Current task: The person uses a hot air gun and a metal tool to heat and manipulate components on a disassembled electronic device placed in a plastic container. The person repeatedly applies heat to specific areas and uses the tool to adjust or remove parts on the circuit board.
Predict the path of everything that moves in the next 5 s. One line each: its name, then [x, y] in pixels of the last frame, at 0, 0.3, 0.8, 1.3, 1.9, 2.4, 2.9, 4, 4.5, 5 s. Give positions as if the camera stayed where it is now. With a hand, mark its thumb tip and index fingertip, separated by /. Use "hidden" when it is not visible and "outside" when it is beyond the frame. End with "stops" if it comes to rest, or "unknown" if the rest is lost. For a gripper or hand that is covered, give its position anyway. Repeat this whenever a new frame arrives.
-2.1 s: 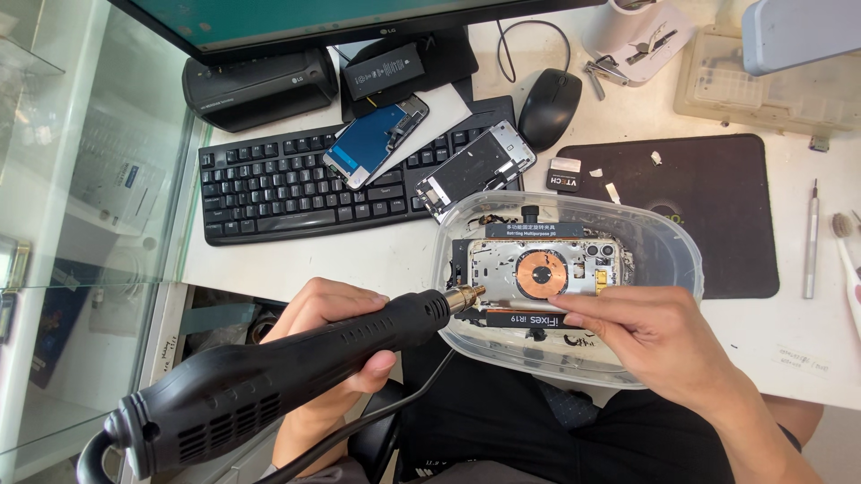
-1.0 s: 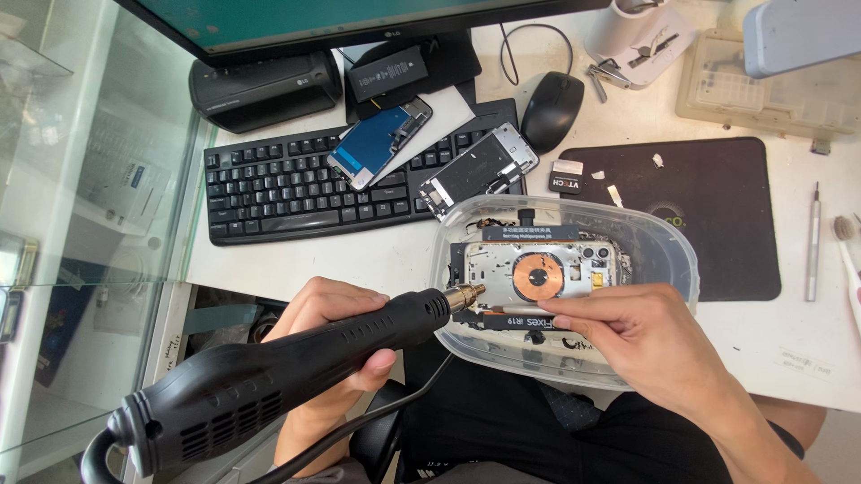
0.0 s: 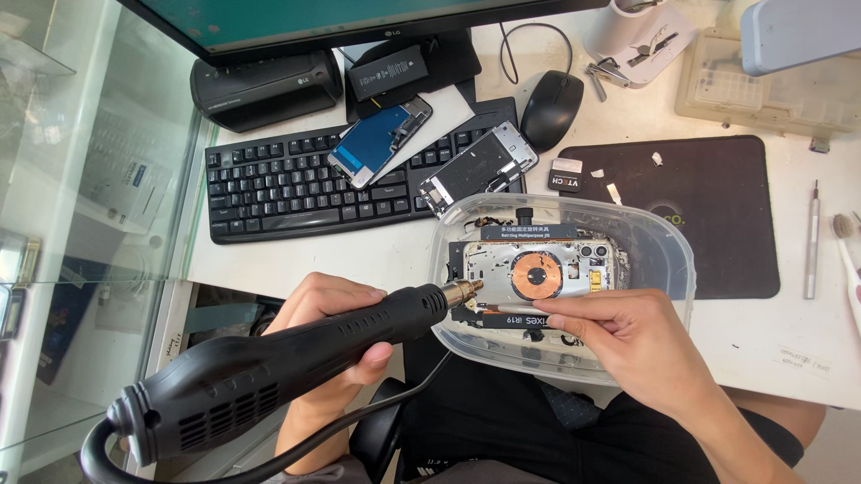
black hot air gun: [282, 366] [284, 364] [285, 364] [285, 364] [296, 353] [319, 342] [336, 334] [342, 335] [342, 340] [338, 341]
silver metal scraper tool: [538, 309] [546, 310] [548, 309] [551, 312] [557, 314] [564, 315] [566, 322] [563, 322] [553, 316] [554, 308]
right hand: [559, 321]/[543, 300] [570, 319]/[556, 301] [570, 319]/[555, 301] [570, 322]/[557, 300] [575, 321]/[555, 299] [586, 328]/[571, 300] [594, 336]/[576, 309] [591, 339]/[572, 308] [581, 337]/[561, 304] [576, 323]/[561, 297]

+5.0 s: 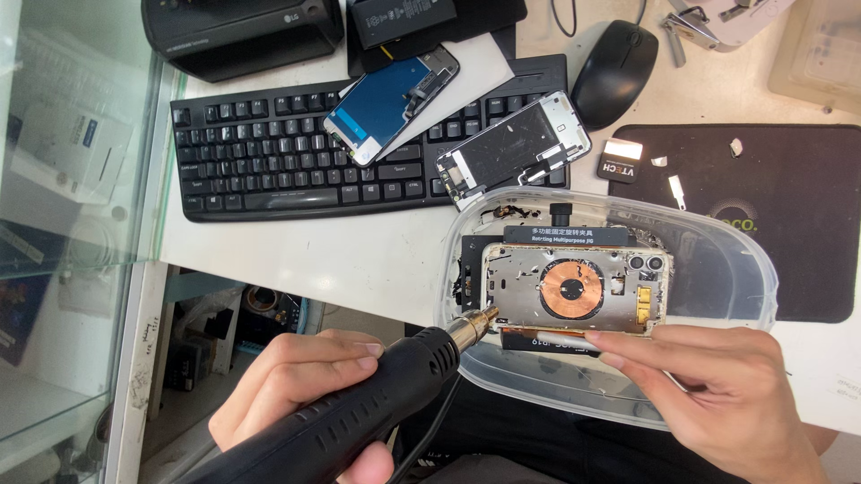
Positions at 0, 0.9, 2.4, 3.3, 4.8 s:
black hot air gun: [330, 425] [313, 428] [288, 424] [278, 415] [339, 463]
silver metal scraper tool: [589, 343] [579, 330] [561, 312] [675, 355] [831, 459]
left hand: [400, 429]/[363, 362] [377, 437]/[348, 352] [367, 422]/[328, 341] [419, 389]/[372, 310] [480, 473]/[430, 346]
right hand: [614, 361]/[600, 331] [610, 353]/[591, 315] [579, 331]/[584, 307] [704, 372]/[715, 359] [828, 470]/[840, 457]

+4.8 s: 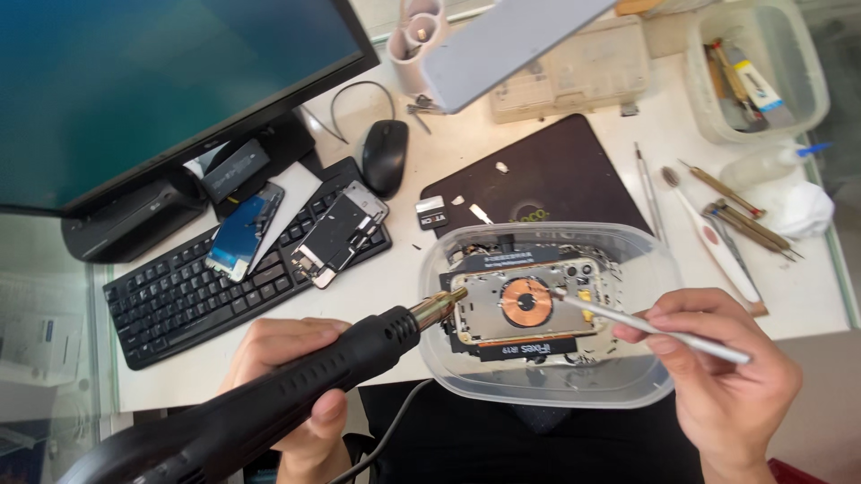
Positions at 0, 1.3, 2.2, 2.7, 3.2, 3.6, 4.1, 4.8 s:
black hot air gun: [256, 407] [269, 396] [265, 404] [265, 403] [255, 405] [248, 411] [245, 413] [242, 415]
silver metal scraper tool: [651, 327] [535, 293] [532, 300] [535, 293] [527, 267] [516, 253] stops
left hand: [342, 381]/[322, 332] [366, 367]/[339, 325] [365, 370]/[333, 328] [365, 373]/[337, 328] [357, 367]/[335, 325] [355, 369]/[333, 329] stops
right hand: [653, 335]/[655, 323] [552, 310]/[539, 285] [559, 317]/[535, 290] [558, 311]/[535, 282] [554, 274]/[524, 262] [539, 254]/[512, 248] [533, 258]/[511, 248] [538, 255]/[519, 250]

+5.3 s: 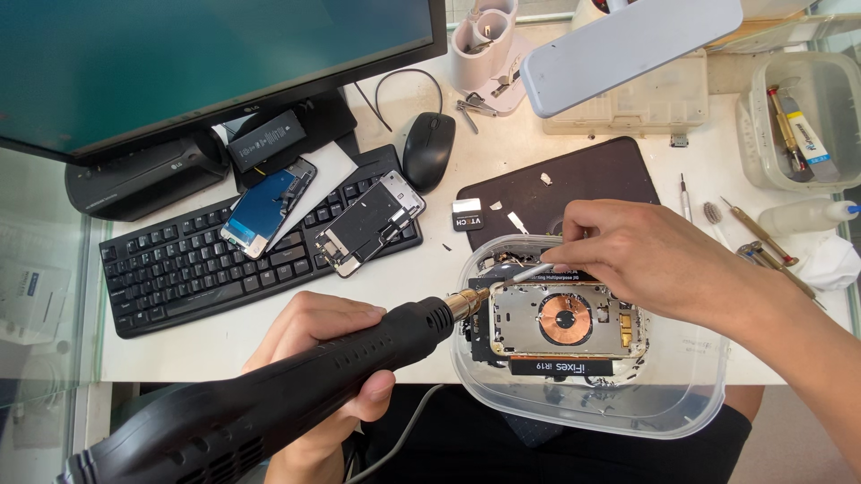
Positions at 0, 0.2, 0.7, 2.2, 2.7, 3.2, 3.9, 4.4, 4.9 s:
silver metal scraper tool: [552, 265] [550, 266] [550, 299] [550, 293] [547, 349] [532, 353] stops
right hand: [562, 272]/[539, 260] [561, 275]/[538, 261] [551, 298]/[538, 281] [565, 307]/[546, 282] [551, 368]/[553, 339] [531, 366]/[535, 340] [533, 371]/[534, 340] stops

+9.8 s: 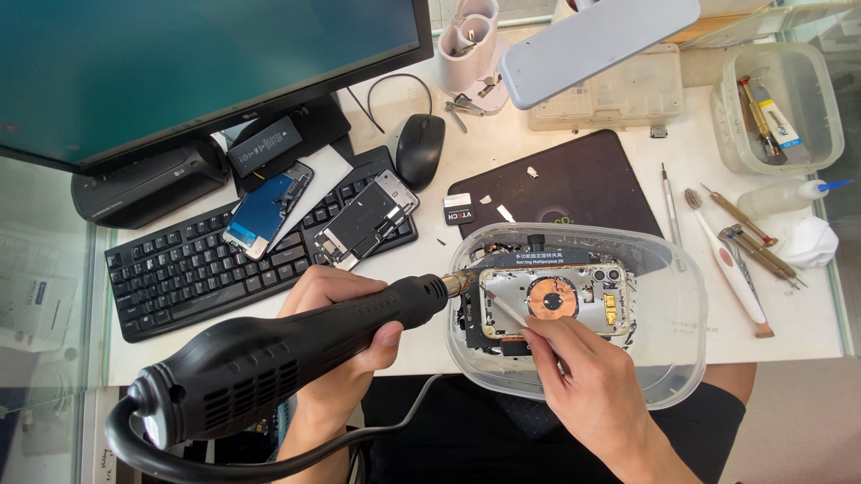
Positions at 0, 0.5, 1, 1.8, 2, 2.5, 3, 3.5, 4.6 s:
black hot air gun: [293, 350] [291, 349] [296, 343] [308, 343] [310, 344] [306, 347] [304, 346] [302, 346] [298, 341]
silver metal scraper tool: [529, 325] [634, 257] [541, 219] [516, 202] stops
right hand: [528, 337]/[530, 325] [614, 268]/[612, 249] [539, 206]/[543, 166] [506, 198]/[505, 155] [507, 200]/[506, 159] [510, 195]/[510, 162] [510, 194]/[510, 161] [506, 197]/[508, 165] [507, 195]/[511, 171]

